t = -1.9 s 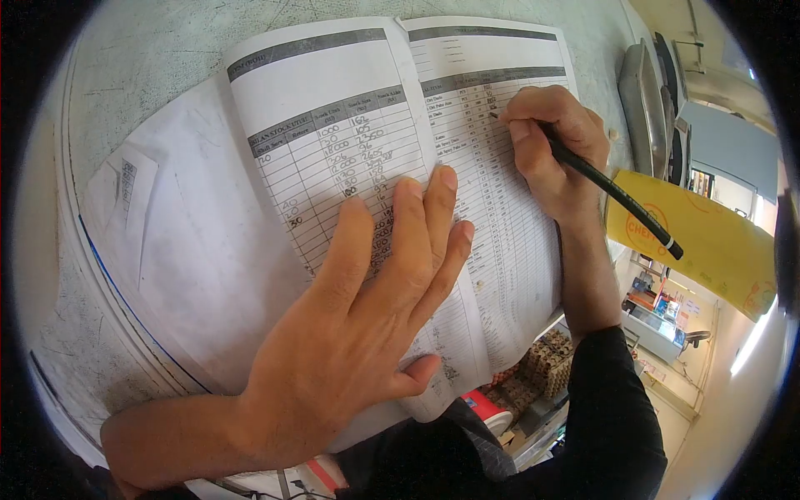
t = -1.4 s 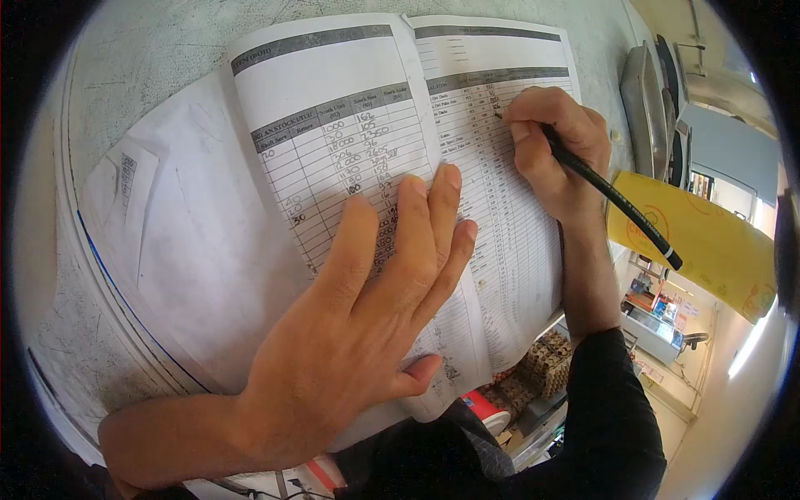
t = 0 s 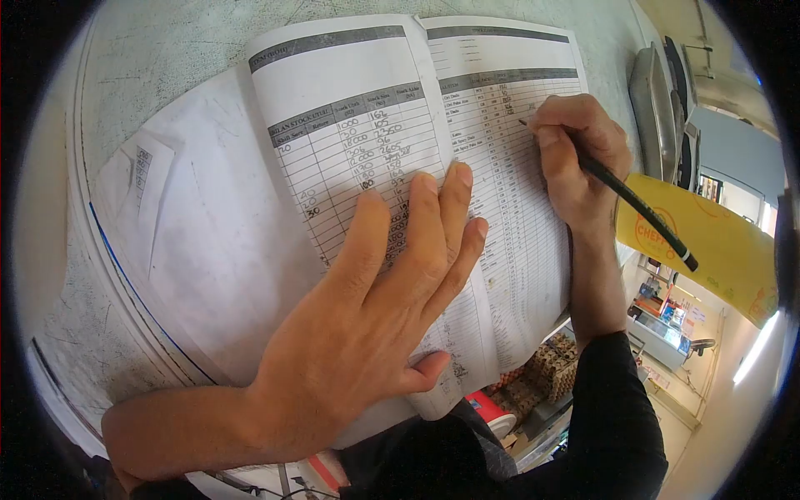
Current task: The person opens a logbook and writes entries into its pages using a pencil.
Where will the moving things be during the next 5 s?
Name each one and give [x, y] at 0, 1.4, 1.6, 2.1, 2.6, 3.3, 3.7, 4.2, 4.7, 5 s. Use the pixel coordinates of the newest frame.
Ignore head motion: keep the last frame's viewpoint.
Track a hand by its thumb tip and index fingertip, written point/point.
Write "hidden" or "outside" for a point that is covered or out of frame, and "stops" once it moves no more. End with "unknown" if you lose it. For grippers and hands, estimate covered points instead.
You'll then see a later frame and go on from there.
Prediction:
dark green pencil: [612, 182] [607, 179] [605, 178] [609, 183] [602, 190] [630, 167] [629, 173] [604, 192] [610, 189] [613, 187]
left hand: [438, 352]/[458, 236] [440, 355]/[459, 239] [437, 354]/[457, 237] [441, 351]/[457, 234] [435, 355]/[450, 238] [444, 365]/[480, 262] [432, 357]/[465, 262] [450, 342]/[457, 253] [458, 346]/[460, 255] [450, 349]/[460, 255]
right hand: [543, 134]/[540, 125] [527, 132]/[530, 123] [529, 126]/[531, 120] [534, 135]/[533, 126] [520, 139]/[524, 129] [558, 116]/[556, 107] [576, 125]/[572, 101] [526, 145]/[529, 139] [531, 144]/[537, 137] [535, 141]/[537, 135]

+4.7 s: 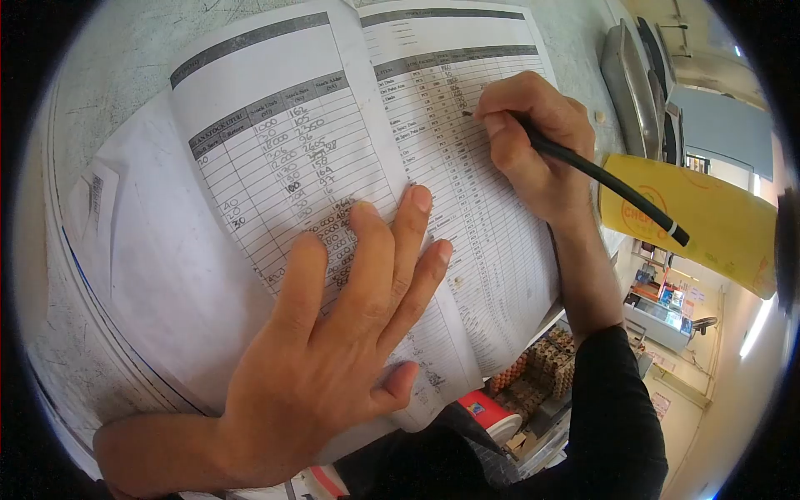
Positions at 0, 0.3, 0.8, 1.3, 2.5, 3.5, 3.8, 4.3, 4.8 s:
dark green pencil: [581, 164] [585, 162] [601, 150] [598, 167] [577, 178] [575, 172] [582, 176] [570, 183] [572, 182]
left hand: [425, 354]/[419, 254] [418, 357]/[418, 254] [407, 369]/[426, 265] [418, 365]/[428, 266] [431, 359]/[407, 265] [426, 356]/[424, 255] [420, 364]/[427, 262] [387, 342]/[393, 261] [387, 342]/[392, 262]
right hand: [485, 125]/[491, 117] [491, 122]/[492, 115] [537, 96]/[523, 89] [545, 124]/[535, 118] [496, 142]/[499, 132] [498, 138]/[498, 124] [513, 140]/[507, 130] [504, 132]/[491, 138] [497, 145]/[496, 139]

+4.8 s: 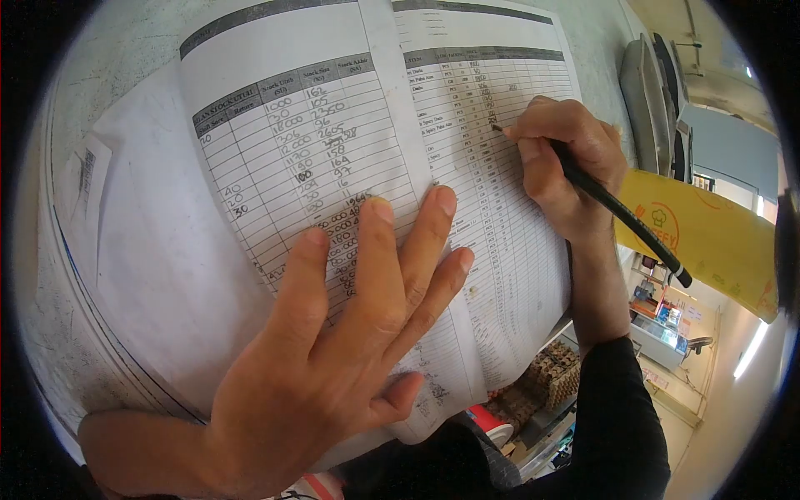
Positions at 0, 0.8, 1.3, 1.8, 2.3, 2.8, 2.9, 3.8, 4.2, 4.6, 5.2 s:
dark green pencil: [599, 192] [600, 197] [600, 201] [618, 182] [624, 189] [612, 200] [607, 207] [604, 217] [599, 208] stops
left hand: [394, 349]/[405, 264] [446, 362]/[446, 262] [439, 366]/[421, 268] [429, 366]/[434, 266] [415, 380]/[455, 293] [416, 368]/[448, 286] [419, 369]/[450, 285] [420, 367]/[448, 285] [420, 364]/[445, 277] [418, 363]/[443, 275] [428, 346]/[455, 265]
right hand: [524, 148]/[525, 142] [525, 159]/[525, 149] [528, 154]/[523, 149] [545, 138]/[543, 131] [553, 142]/[552, 131] [531, 154]/[526, 151] [521, 156]/[518, 149] [537, 163]/[528, 160] [526, 160]/[524, 153] unknown

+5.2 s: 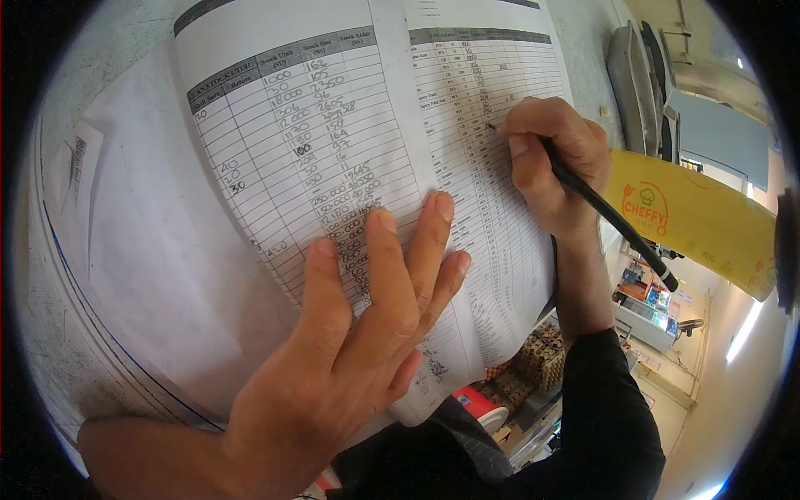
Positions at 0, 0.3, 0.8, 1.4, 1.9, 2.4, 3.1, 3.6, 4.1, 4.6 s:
dark green pencil: [589, 194] [591, 192] [589, 203] [598, 195] [592, 199] [615, 149] [605, 194] [594, 200] stops
left hand: [424, 332]/[447, 253] [415, 343]/[434, 260] [420, 351]/[448, 271] [411, 349]/[421, 270] [408, 354]/[418, 276] [424, 351]/[444, 267] [431, 351]/[437, 268] [425, 349]/[437, 270] [438, 349]/[440, 264] [439, 346]/[448, 265]
right hand: [514, 144]/[513, 135] [517, 141]/[516, 131] [522, 147]/[517, 141] [528, 142]/[523, 136] [521, 147]/[519, 140] [569, 88]/[560, 78] [542, 151]/[528, 141] [520, 157]/[516, 148] [512, 154]/[512, 148] [508, 153]/[510, 147]

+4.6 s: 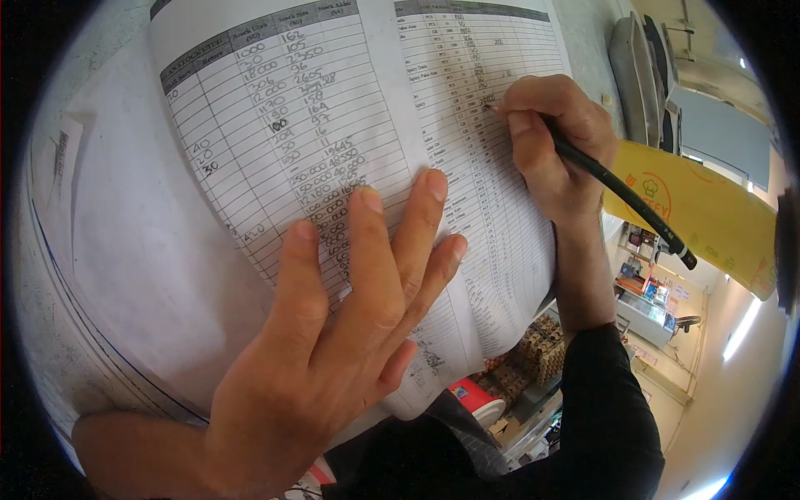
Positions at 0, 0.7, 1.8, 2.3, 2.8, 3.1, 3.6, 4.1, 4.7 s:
dark green pencil: [599, 172] [604, 164] [601, 103] [613, 138] [606, 143] [605, 134] [603, 141] [608, 140] [616, 122]
left hand: [436, 329]/[446, 239] [430, 326]/[433, 235] [422, 319]/[449, 216] [441, 343]/[494, 259] [447, 341]/[492, 266] [442, 337]/[488, 255] [439, 336]/[484, 260] [438, 334]/[486, 254] [443, 335]/[491, 259]
right hand: [510, 120]/[513, 113] [515, 113]/[511, 102] [552, 41]/[544, 18] [532, 88]/[524, 81] [519, 106]/[515, 95] [518, 89]/[511, 78] [523, 86]/[516, 75] [521, 86]/[514, 76] [575, 57]/[575, 35]

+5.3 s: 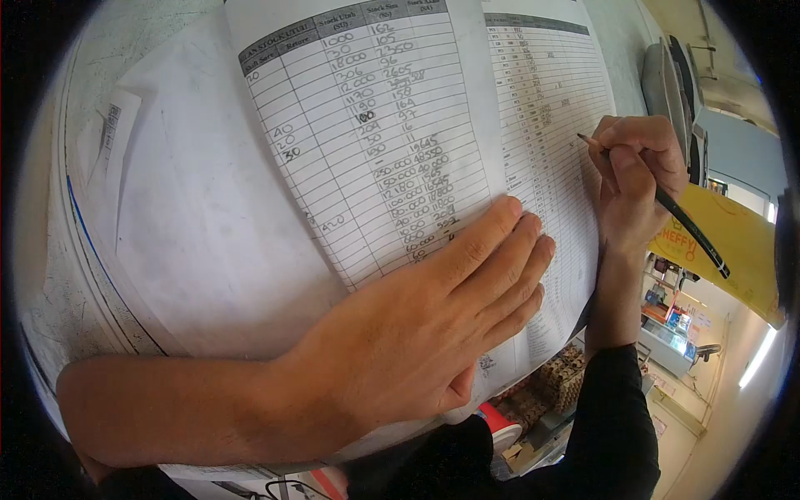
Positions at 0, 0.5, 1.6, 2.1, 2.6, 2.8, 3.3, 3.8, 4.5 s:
dark green pencil: [660, 195] [637, 197] [636, 195] [640, 196] [644, 194] [643, 195] [639, 204] stops
right hand: [616, 146]/[610, 140] [582, 149]/[579, 139] [575, 147]/[572, 138] [577, 144]/[575, 137] [583, 143]/[579, 137] [583, 142]/[576, 135] [587, 151]/[579, 145] [576, 154]/[572, 146] [574, 154]/[570, 145]

